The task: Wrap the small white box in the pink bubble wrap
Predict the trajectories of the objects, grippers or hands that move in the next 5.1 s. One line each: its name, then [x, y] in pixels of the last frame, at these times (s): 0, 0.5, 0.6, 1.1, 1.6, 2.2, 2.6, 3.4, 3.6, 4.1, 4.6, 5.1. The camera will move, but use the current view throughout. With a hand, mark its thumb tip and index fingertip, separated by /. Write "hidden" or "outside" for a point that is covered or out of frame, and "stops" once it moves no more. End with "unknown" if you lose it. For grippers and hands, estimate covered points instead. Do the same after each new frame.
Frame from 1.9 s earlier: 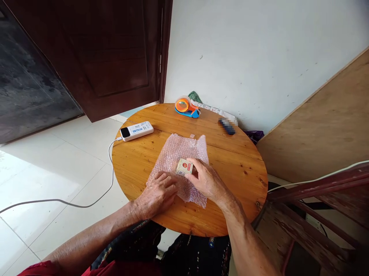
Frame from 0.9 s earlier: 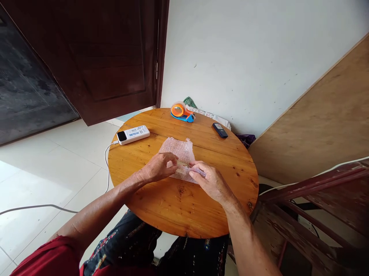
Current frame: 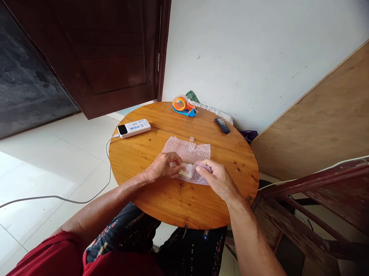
pink bubble wrap sheet: [187, 161] [190, 163] [190, 163] [186, 161] [181, 160] [180, 159] [184, 158] [197, 166] [195, 167] [194, 164] [196, 165] [191, 163]
left hand: [182, 166]/[181, 169] [183, 168]/[181, 170] [184, 169]/[181, 169] [184, 167]/[184, 168] [160, 161]/[158, 157] [163, 164]/[158, 164] [183, 162]/[175, 161] [187, 173]/[186, 175] [187, 173]/[187, 174] [189, 175]/[187, 173] [189, 174]/[187, 173] [192, 172]/[187, 171]
right hand: [197, 167]/[196, 171] [198, 171]/[201, 177] [199, 171]/[201, 177] [187, 178]/[183, 175] [182, 177]/[180, 172] [179, 175]/[179, 171] [179, 174]/[179, 161] [205, 176]/[201, 167] [208, 178]/[214, 167] [201, 176]/[204, 160] [202, 177]/[203, 179] [194, 167]/[205, 156]

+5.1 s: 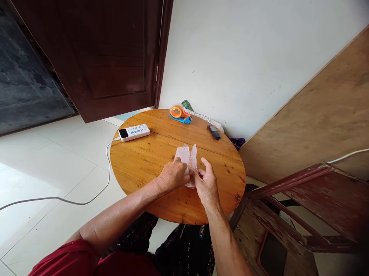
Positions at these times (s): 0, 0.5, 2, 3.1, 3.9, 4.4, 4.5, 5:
pink bubble wrap sheet: [187, 165] [184, 162] [185, 166] [184, 164] [187, 163] [184, 172] [184, 175] [183, 181]
left hand: [188, 172]/[183, 172] [191, 179]/[187, 172] [184, 178]/[186, 159] [184, 179]/[188, 168] [183, 176]/[187, 170] [181, 175]/[178, 163] [180, 175]/[179, 159] [175, 185]/[184, 169]
right hand: [190, 168]/[199, 158] [195, 171]/[198, 159] [194, 158]/[182, 155] [184, 153]/[188, 152] [190, 154]/[194, 155] [192, 169]/[193, 171] [192, 175]/[191, 176] [190, 186]/[183, 182]

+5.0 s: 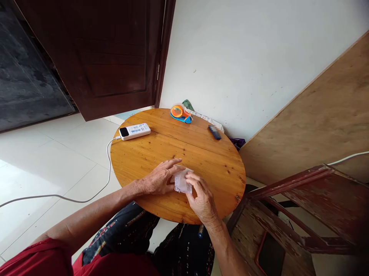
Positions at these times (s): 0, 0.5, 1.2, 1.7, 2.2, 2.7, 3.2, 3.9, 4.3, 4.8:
pink bubble wrap sheet: [183, 181] [183, 170] [182, 166] stops
left hand: [175, 184]/[184, 169] [180, 168]/[175, 172] [185, 168]/[183, 152] [183, 164]/[181, 149] [182, 162]/[181, 148] [180, 164]/[182, 152] [182, 164]/[182, 152] [182, 165]/[183, 152] [183, 164]/[183, 153] [173, 155]/[174, 148]
right hand: [190, 186]/[183, 182] [186, 167]/[184, 166] [185, 159]/[182, 155] [187, 156]/[184, 158] [185, 159]/[180, 160] [185, 165]/[181, 163] [184, 168]/[182, 167] [189, 163]/[187, 163] [188, 163]/[186, 164] [193, 162]/[190, 162]

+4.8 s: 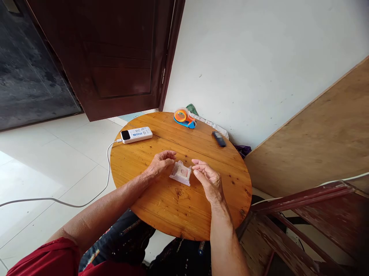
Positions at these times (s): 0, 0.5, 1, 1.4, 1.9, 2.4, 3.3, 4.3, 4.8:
pink bubble wrap sheet: [182, 173] [182, 174] [181, 173] [183, 173] [187, 170] [186, 178] [189, 172] [184, 164] [187, 167]
left hand: [174, 161]/[176, 154] [180, 166]/[180, 154] [179, 169]/[182, 156] [183, 173]/[184, 158] [184, 178]/[186, 152] [182, 172]/[187, 157] [176, 159]/[181, 152] [165, 151]/[163, 143] [183, 178]/[184, 166]
right hand: [195, 170]/[193, 169] [191, 171]/[189, 172] [187, 175]/[186, 174] [192, 167]/[190, 170] [200, 146]/[199, 149] [202, 141]/[201, 144] [202, 154]/[202, 159] [203, 160]/[203, 158] [202, 161]/[202, 157]

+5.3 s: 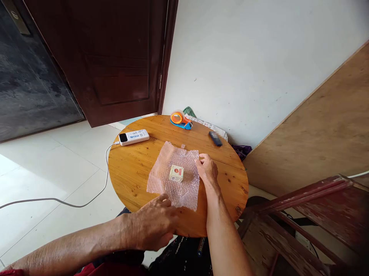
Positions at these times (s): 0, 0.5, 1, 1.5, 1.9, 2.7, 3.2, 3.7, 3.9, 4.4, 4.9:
small white box with red logo: [176, 174] [176, 174] [179, 172] [217, 179] [218, 177] [218, 177] [217, 178] [176, 174] stops
left hand: [173, 232]/[173, 228] [172, 189]/[174, 169] [172, 198]/[174, 167] [170, 202]/[175, 181] [166, 202]/[169, 182] [175, 204]/[179, 180] [170, 218]/[177, 199] [166, 222]/[172, 206] [166, 223]/[171, 206] [160, 215]/[166, 205] [129, 180]/[131, 174]
right hand: [197, 160]/[198, 155] [198, 161]/[198, 156] [180, 179]/[177, 166] [216, 179]/[219, 166] [181, 180]/[182, 166] [189, 177]/[185, 168] [217, 181]/[224, 173] [177, 180]/[179, 169] [178, 181]/[180, 169] [178, 182]/[180, 166] [230, 190]/[245, 188]

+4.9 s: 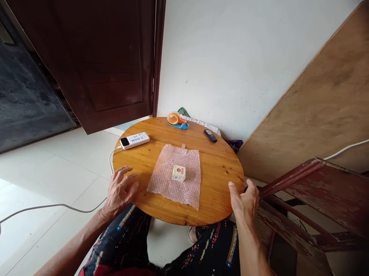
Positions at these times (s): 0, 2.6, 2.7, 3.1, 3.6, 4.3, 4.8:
left hand: [137, 182]/[138, 176] [124, 206]/[129, 205] [124, 206]/[129, 205] [125, 211]/[131, 210] [143, 202]/[151, 199] [174, 204]/[176, 195] [169, 201]/[171, 198]
right hand: [229, 182]/[242, 178] [231, 186]/[235, 185] [231, 187]/[235, 185] [231, 186]/[235, 185] [233, 187]/[233, 185] [180, 178]/[176, 161] [182, 179]/[178, 162]

